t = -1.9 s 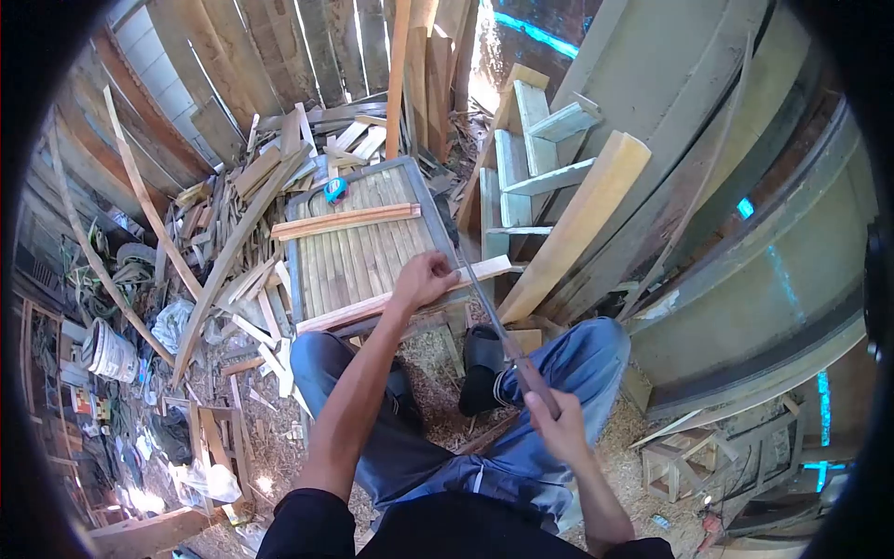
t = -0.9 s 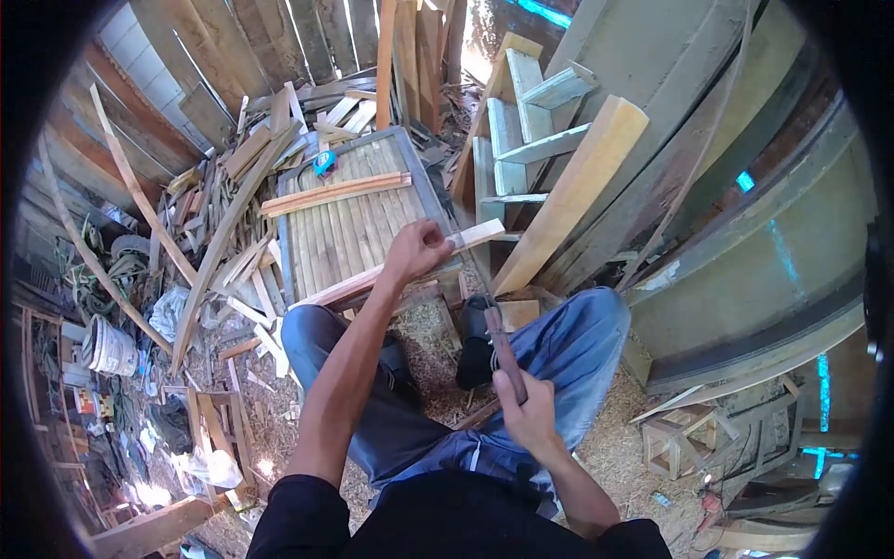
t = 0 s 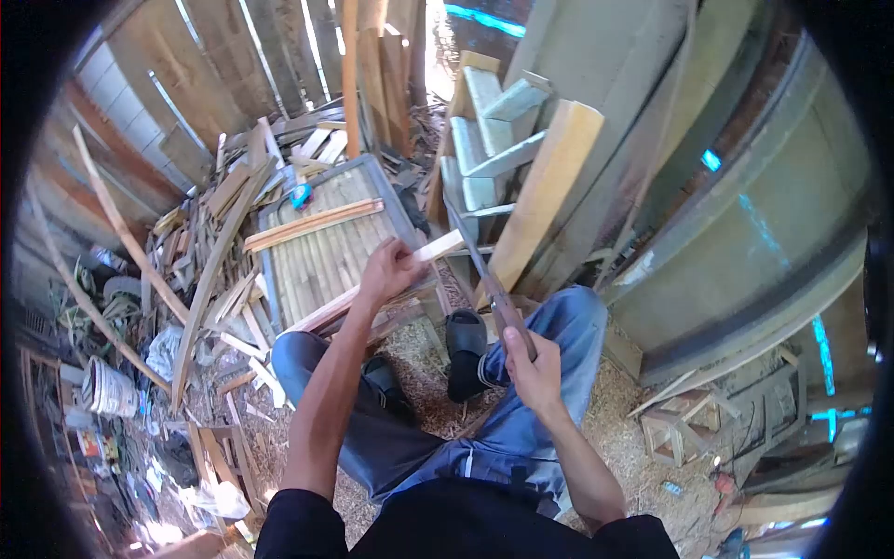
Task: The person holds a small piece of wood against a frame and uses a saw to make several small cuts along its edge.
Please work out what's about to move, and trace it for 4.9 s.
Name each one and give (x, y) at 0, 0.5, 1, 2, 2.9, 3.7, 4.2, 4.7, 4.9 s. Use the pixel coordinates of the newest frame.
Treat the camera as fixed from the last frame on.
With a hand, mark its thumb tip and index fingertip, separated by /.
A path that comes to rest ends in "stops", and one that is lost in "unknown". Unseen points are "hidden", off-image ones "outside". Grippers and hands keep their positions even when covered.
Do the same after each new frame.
hand saw with brown wooden handle: (489, 278) (460, 293) (449, 280) (435, 244) (439, 272) (435, 255) (436, 262) (438, 266) (433, 259)
right hand: (508, 331)/(511, 359) (487, 343)/(490, 369) (475, 327)/(484, 353) (459, 274)/(463, 289) (462, 314)/(469, 328) (461, 280)/(471, 305) (451, 292)/(460, 301) (451, 301)/(460, 320) (443, 289)/(456, 305)

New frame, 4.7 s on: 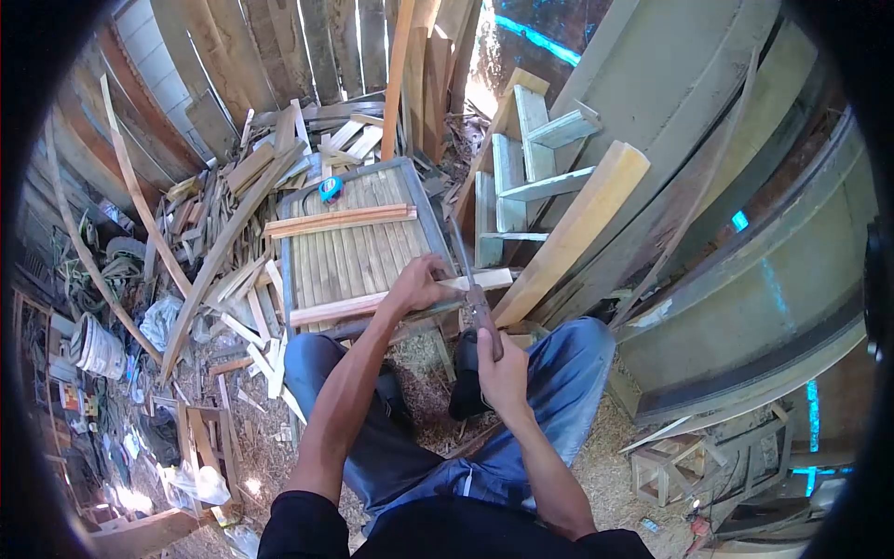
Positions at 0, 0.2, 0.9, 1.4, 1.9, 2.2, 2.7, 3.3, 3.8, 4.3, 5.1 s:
hand saw with brown wooden handle: (474, 291) (469, 282) (471, 292) (468, 283) (472, 280) (487, 317) (488, 324) (488, 320) (468, 288) (472, 295) (466, 285)
left hand: (459, 297)/(450, 279) (454, 284)/(446, 270) (450, 279)/(444, 267) (448, 279)/(442, 268) stops
right hand: (483, 329)/(487, 348) (476, 315)/(484, 331) (480, 333)/(481, 326) (492, 336)/(491, 334) (497, 332)/(497, 340) (513, 374)/(510, 386) (512, 385)/(512, 397) (517, 379)/(510, 393) (494, 335)/(494, 340) (505, 344)/(507, 360) (491, 337)/(491, 348)

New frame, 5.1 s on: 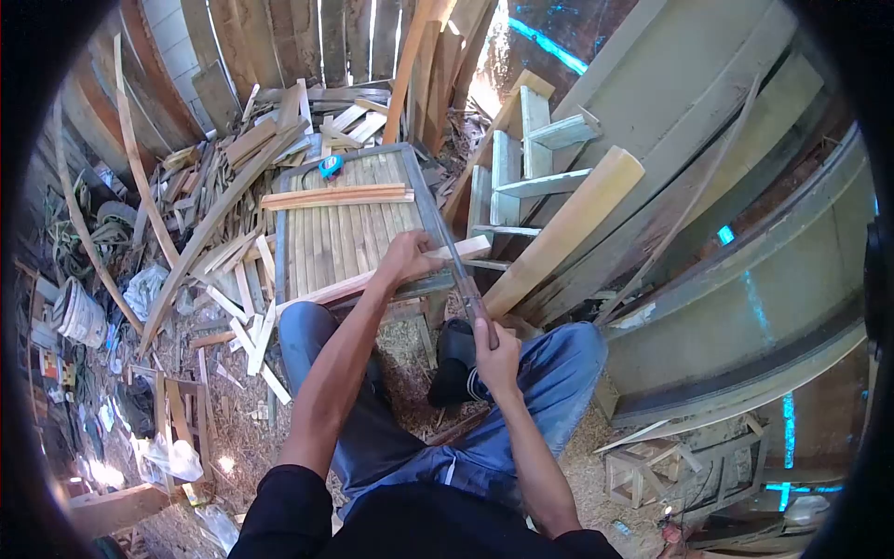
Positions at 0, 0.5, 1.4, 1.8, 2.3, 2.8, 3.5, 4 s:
hand saw with brown wooden handle: (460, 268) (472, 304) (479, 327) (460, 271) (463, 271) (456, 254) (460, 271) (462, 262)
left hand: (443, 263)/(431, 249) (443, 269)/(431, 256) (447, 274)/(438, 260) (447, 278)/(436, 264) (450, 281)/(439, 266) (443, 259)/(433, 248) (445, 269)/(432, 260) (445, 264)/(434, 252)
right hand: (481, 320)/(480, 332) (493, 354)/(498, 372) (495, 391)/(492, 403) (465, 296)/(472, 316) (473, 313)/(470, 337) (466, 298)/(470, 301) (472, 301)/(479, 324) (481, 297)/(480, 311)

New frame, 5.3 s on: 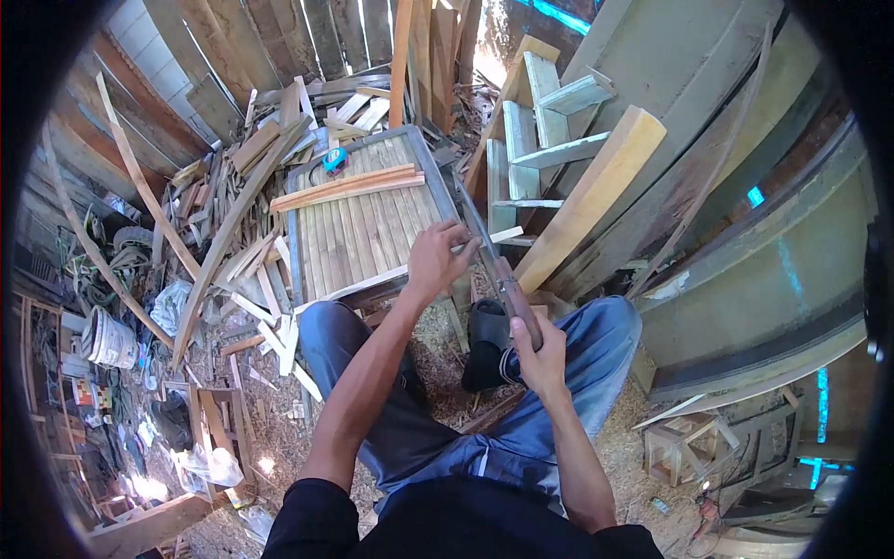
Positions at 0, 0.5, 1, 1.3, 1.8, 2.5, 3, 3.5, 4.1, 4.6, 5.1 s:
hand saw with brown wooden handle: (497, 260) (505, 244) (494, 254) (492, 251) (500, 252) (491, 253) (503, 303) (507, 294) (487, 249) (485, 251) (489, 262)
right hand: (514, 318)/(517, 328) (521, 313)/(520, 330) (512, 317)/(514, 328) (504, 316)/(503, 327) (514, 312)/(514, 335) (505, 312)/(501, 322) (510, 371)/(512, 379) (522, 362)/(520, 378) (507, 300)/(512, 322) (499, 305)/(502, 319) (502, 309)/(505, 322)

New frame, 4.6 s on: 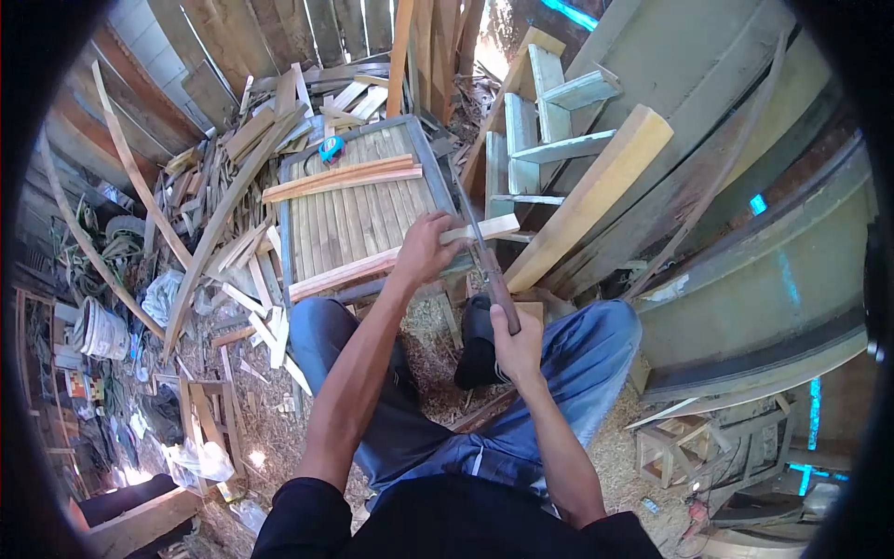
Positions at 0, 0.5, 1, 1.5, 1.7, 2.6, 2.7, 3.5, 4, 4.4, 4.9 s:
hand saw with brown wooden handle: (483, 249) (488, 261) (484, 254) (499, 296) (506, 289) (509, 261) (495, 252) (484, 268) (487, 266) (487, 253) (484, 264)
left hand: (464, 242)/(460, 225) (464, 239)/(458, 223) (458, 240)/(456, 224) (447, 230)/(446, 216) (452, 231)/(448, 217) (465, 240)/(453, 237) (464, 239)/(452, 239) (467, 237)/(449, 240) (468, 251)/(454, 239) stops
right hand: (496, 305)/(499, 319) (499, 310)/(502, 323) (499, 307)/(502, 323) (513, 357)/(520, 376) (525, 350)/(532, 369) (539, 337)/(531, 352) (516, 309)/(511, 332) (492, 305)/(495, 322) (509, 326)/(504, 336) (502, 303)/(497, 320) (495, 320)/(498, 339)

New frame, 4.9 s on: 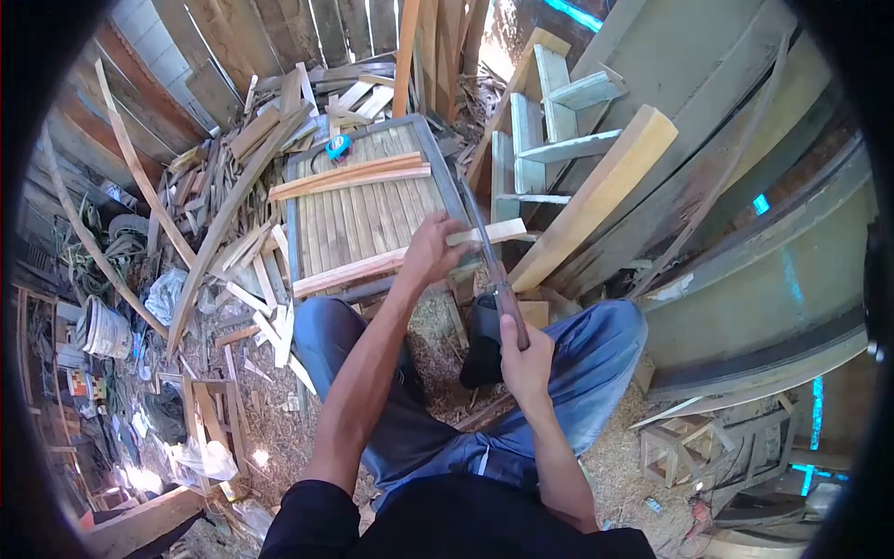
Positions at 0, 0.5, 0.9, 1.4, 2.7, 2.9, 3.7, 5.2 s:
hand saw with brown wooden handle: (493, 261) (497, 258) (496, 243) (500, 273) (496, 265) (487, 237) (508, 277) (492, 234)
left hand: (473, 248)/(464, 232) (479, 260)/(470, 245) (485, 250)/(474, 235) (478, 246)/(467, 231) (484, 263)/(471, 244) (481, 247)/(468, 229) stops
right hand: (505, 317)/(507, 336) (504, 309)/(502, 328) (508, 292)/(508, 318) (516, 333)/(520, 359) (509, 317)/(508, 349) (497, 283)/(497, 311) (533, 328)/(535, 360) (506, 291)/(507, 312)

